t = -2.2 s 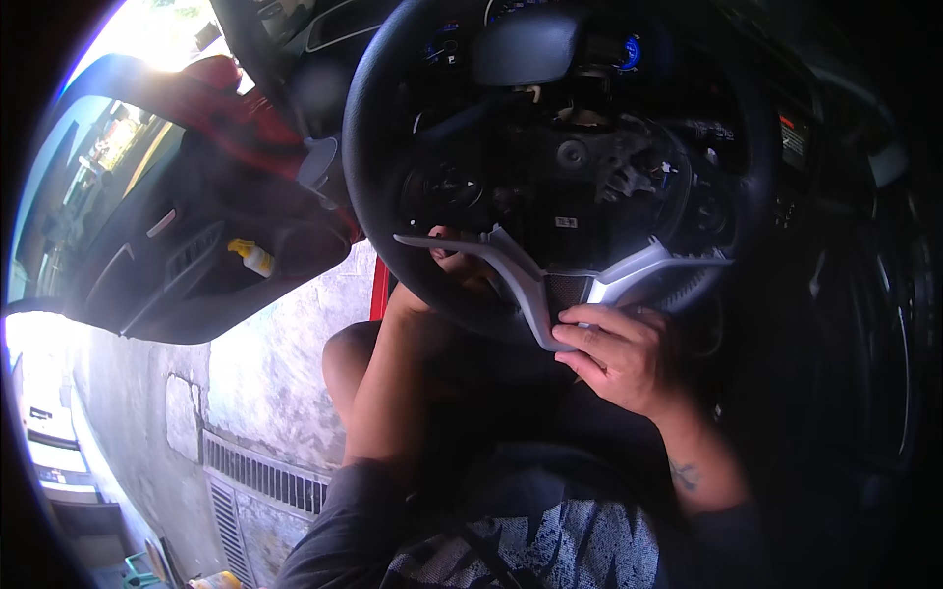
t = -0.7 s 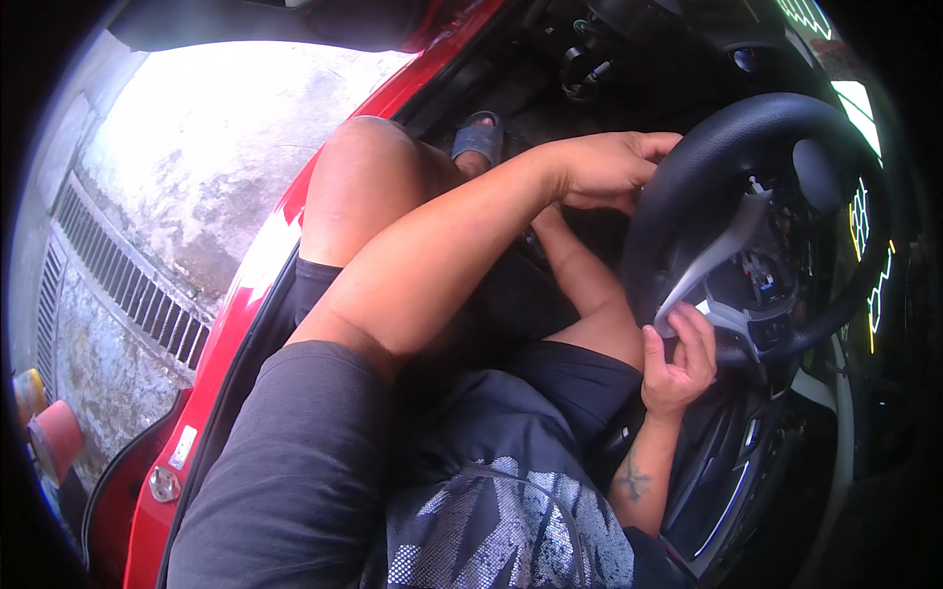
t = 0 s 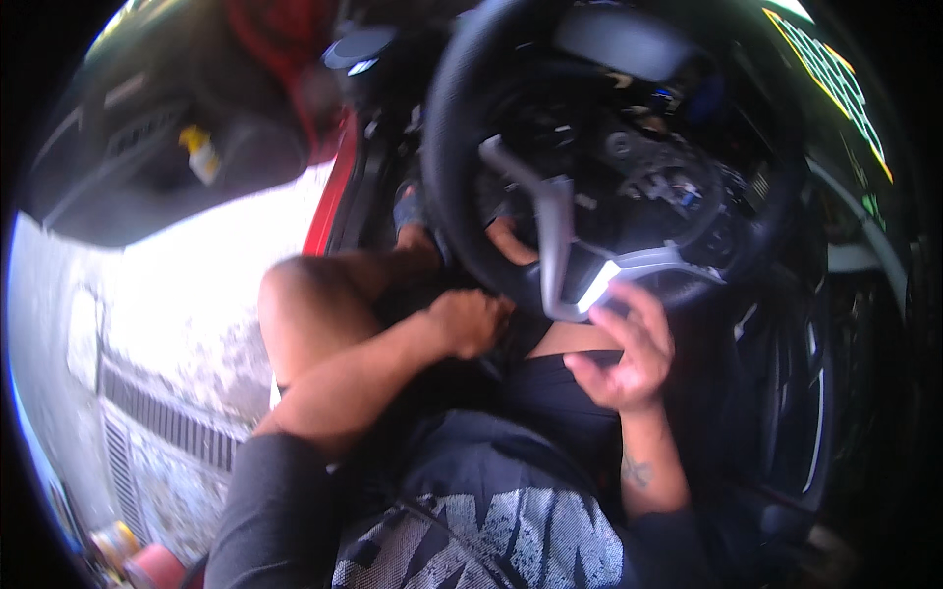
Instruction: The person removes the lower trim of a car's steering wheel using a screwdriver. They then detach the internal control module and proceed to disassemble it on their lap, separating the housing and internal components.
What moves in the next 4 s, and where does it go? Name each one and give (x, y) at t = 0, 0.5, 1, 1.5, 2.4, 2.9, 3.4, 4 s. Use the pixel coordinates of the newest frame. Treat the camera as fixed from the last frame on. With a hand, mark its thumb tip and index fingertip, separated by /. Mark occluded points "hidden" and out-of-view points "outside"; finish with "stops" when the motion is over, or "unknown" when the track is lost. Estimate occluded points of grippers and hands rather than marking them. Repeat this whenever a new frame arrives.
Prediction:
yellow and black screwdriver: hidden hidden hidden hidden hidden (689, 472) (717, 484) (789, 361)
left hand: (503, 323)/(502, 312) (460, 354)/(472, 339) (473, 326)/(473, 312) (472, 324)/(471, 310) (470, 321)/(472, 302) (455, 293)/(454, 277) (417, 167)/(436, 162) (487, 185)/(503, 183)
right hand: (567, 351)/(596, 309) (576, 430)/(568, 410) (572, 461)/(553, 446) (579, 454)/(570, 439) (648, 429)/(649, 420) (710, 485)/(710, 474) (718, 474)/(712, 478) (788, 441)/(834, 404)

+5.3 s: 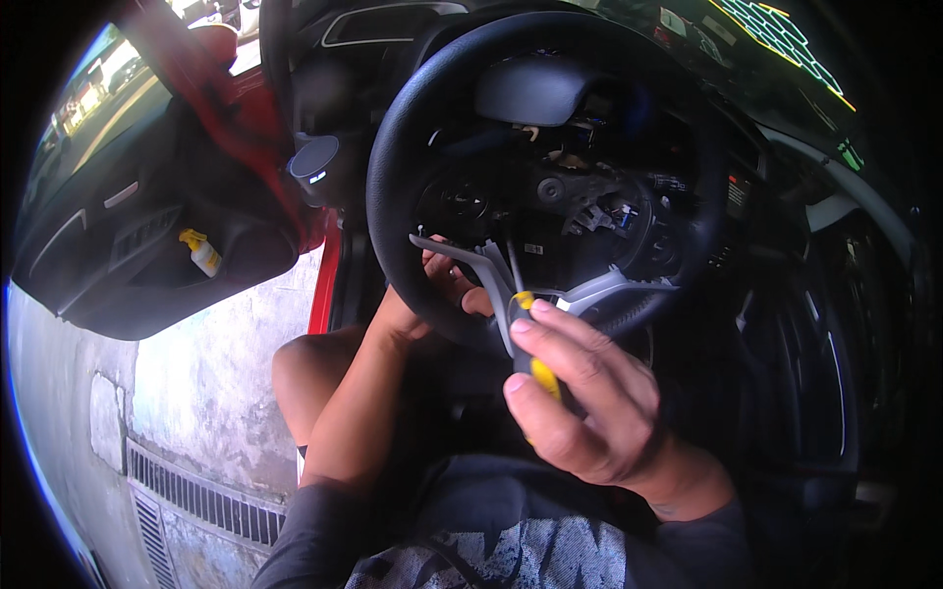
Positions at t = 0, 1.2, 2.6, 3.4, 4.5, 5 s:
yellow and black screwdriver: (525, 306) (531, 289) (471, 284) (460, 294) (536, 296) (545, 289)
left hand: (447, 250)/(452, 253) (449, 246)/(459, 245) (454, 241)/(466, 220) (455, 240)/(469, 213) (449, 245)/(464, 232) (453, 243)/(463, 231)
right hand: (524, 377)/(521, 373) (513, 355)/(549, 326) (587, 302)/(512, 255) (568, 332)/(542, 261) (597, 353)/(578, 309) (609, 341)/(558, 306)

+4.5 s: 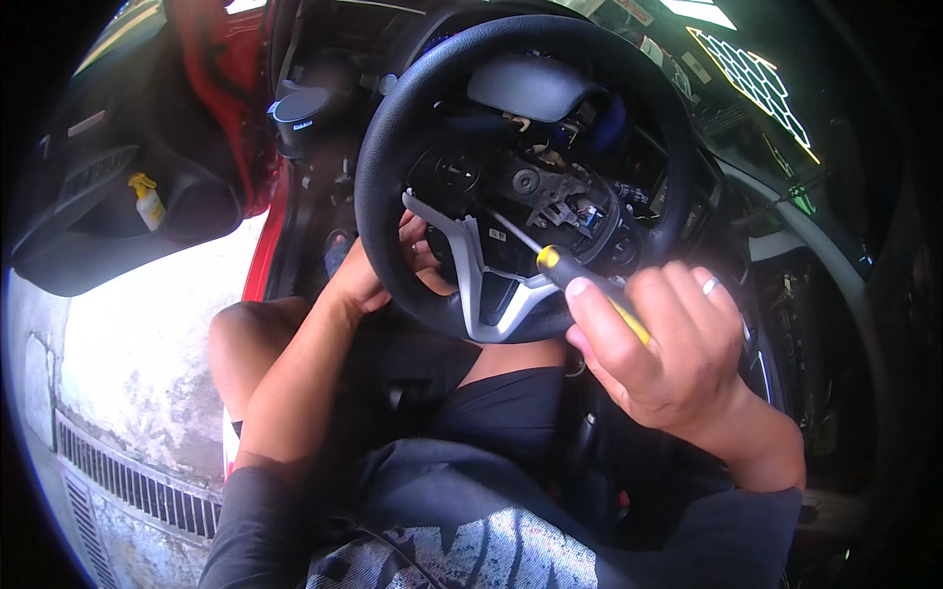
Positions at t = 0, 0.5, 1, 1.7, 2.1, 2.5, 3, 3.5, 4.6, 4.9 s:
yellow and black screwdriver: (554, 262) (562, 256) (567, 261) (617, 285) (600, 279) (580, 272) (580, 263) (589, 287) (525, 437) (525, 437)
left hand: (421, 218)/(435, 209) (423, 218)/(433, 209) (422, 224)/(430, 211) (414, 223)/(430, 225) (400, 215)/(417, 212) (408, 215)/(430, 205) (411, 220)/(432, 220) (421, 220)/(438, 209) (403, 211)/(424, 210) (417, 223)/(433, 219)
right hand: (580, 330)/(581, 281) (591, 320)/(558, 279) (600, 316)/(575, 280) (592, 309)/(560, 277) (593, 306)/(577, 277) (595, 306)/(576, 279) (605, 319)/(583, 292) (623, 333)/(625, 317) (536, 460)/(544, 437) (586, 389)/(593, 377)

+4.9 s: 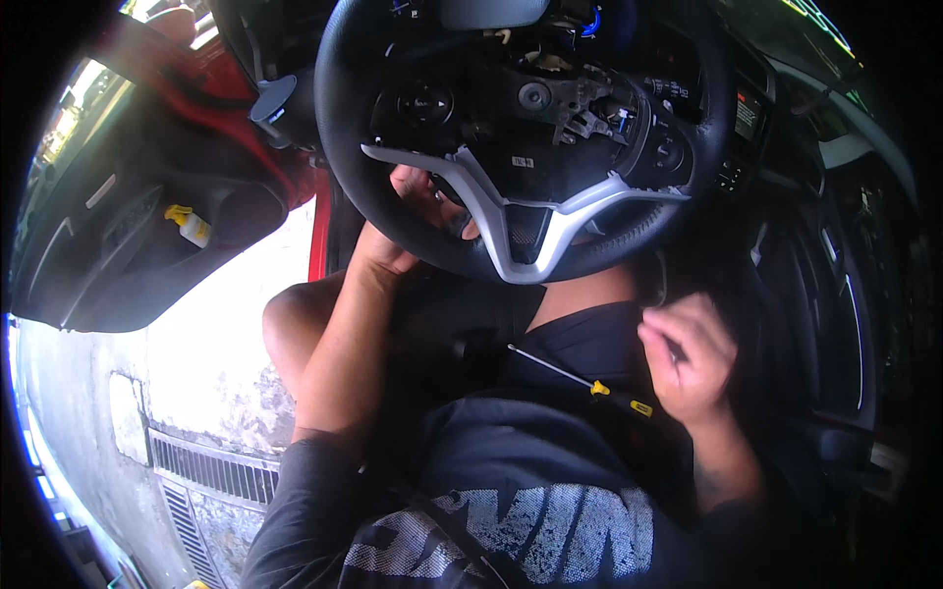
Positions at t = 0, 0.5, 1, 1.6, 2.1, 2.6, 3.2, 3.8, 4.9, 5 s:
left hand: (416, 171)/(434, 163) (422, 175)/(431, 166) (427, 167)/(440, 144) (450, 159)/(466, 133) (448, 158)/(466, 132) (446, 161)/(467, 133) (445, 158)/(463, 135) (443, 158)/(461, 134) (435, 166)/(455, 137) (437, 166)/(460, 140)
right hand: (645, 329)/(650, 314) (493, 138)/(495, 127) (493, 128)/(491, 116) (537, 121)/(526, 101) (547, 119)/(538, 100) (535, 115)/(524, 101) (541, 119)/(523, 101) (544, 121)/(532, 104) (611, 170)/(594, 134) (636, 176)/(612, 177)

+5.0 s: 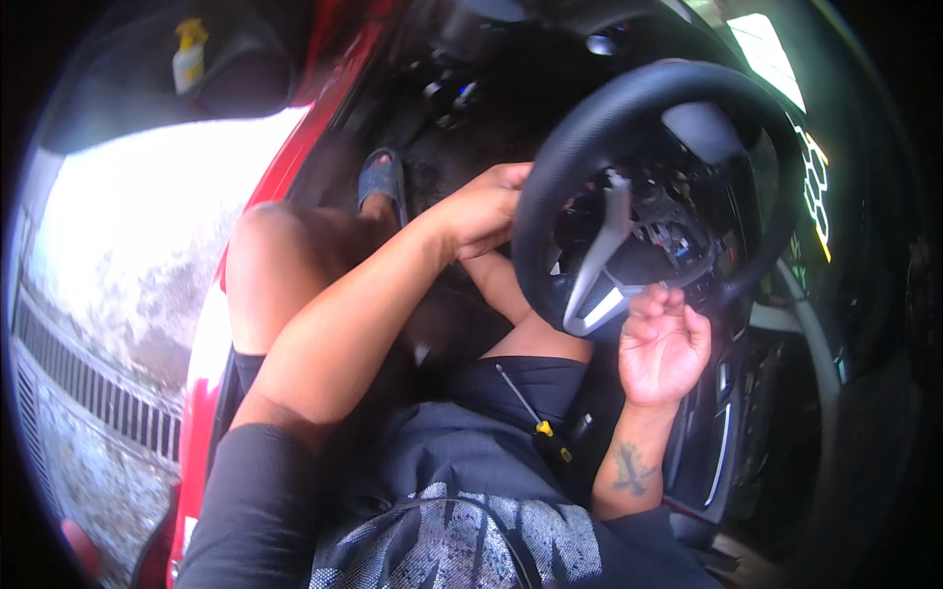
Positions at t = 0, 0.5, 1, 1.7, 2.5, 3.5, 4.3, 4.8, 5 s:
silver V-shaped steering wheel trim: (597, 280) (597, 280) (604, 283) (623, 346) (592, 302) (532, 383) (528, 391) (544, 410) (544, 410)
black control switch module: hidden hidden hidden (536, 202) (556, 208) (539, 201) (534, 197) (541, 202) (543, 203)
left hand: (565, 198)/(579, 183) (548, 187)/(550, 182) (534, 186)/(542, 177) (513, 184)/(523, 164) (539, 181)/(559, 186) (529, 157)/(548, 176) (525, 159)/(543, 171) (531, 165)/(546, 175) (535, 165)/(550, 176)
right hand: (690, 302)/(682, 297) (551, 301)/(618, 259) (572, 301)/(610, 288) (588, 343)/(634, 325) (566, 317)/(602, 307) (509, 412)/(547, 386) (530, 415)/(549, 404) (581, 206)/(591, 205) (569, 204)/(577, 207)

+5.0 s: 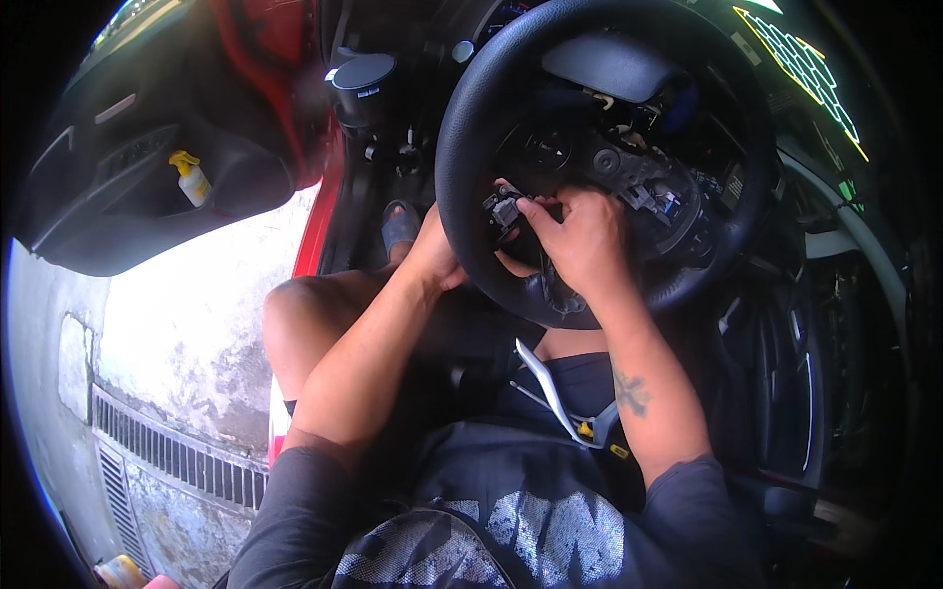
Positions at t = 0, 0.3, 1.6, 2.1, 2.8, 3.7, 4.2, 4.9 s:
silver V-shaped steering wheel trim: (560, 408) (560, 408) (557, 419) (614, 407) (688, 421) (685, 398) (679, 408) (611, 342)
black control switch module: (504, 211) (504, 213) (354, 318) (483, 385) (706, 412) (654, 440) (592, 296) (547, 254)
left hand: (481, 180)/(506, 182) (483, 182)/(504, 185) (317, 298)/(366, 283) (453, 362)/(485, 353) (690, 447)/(722, 353) (627, 440)/(673, 426) (581, 293)/(593, 248) (537, 293)/(529, 207)
right hand: (525, 203)/(539, 202) (523, 206)/(535, 203) (561, 452)/(578, 441) (613, 461)/(619, 457) (649, 420)/(667, 402) (660, 392)/(678, 369) (656, 397)/(674, 386) (599, 356)/(617, 343)

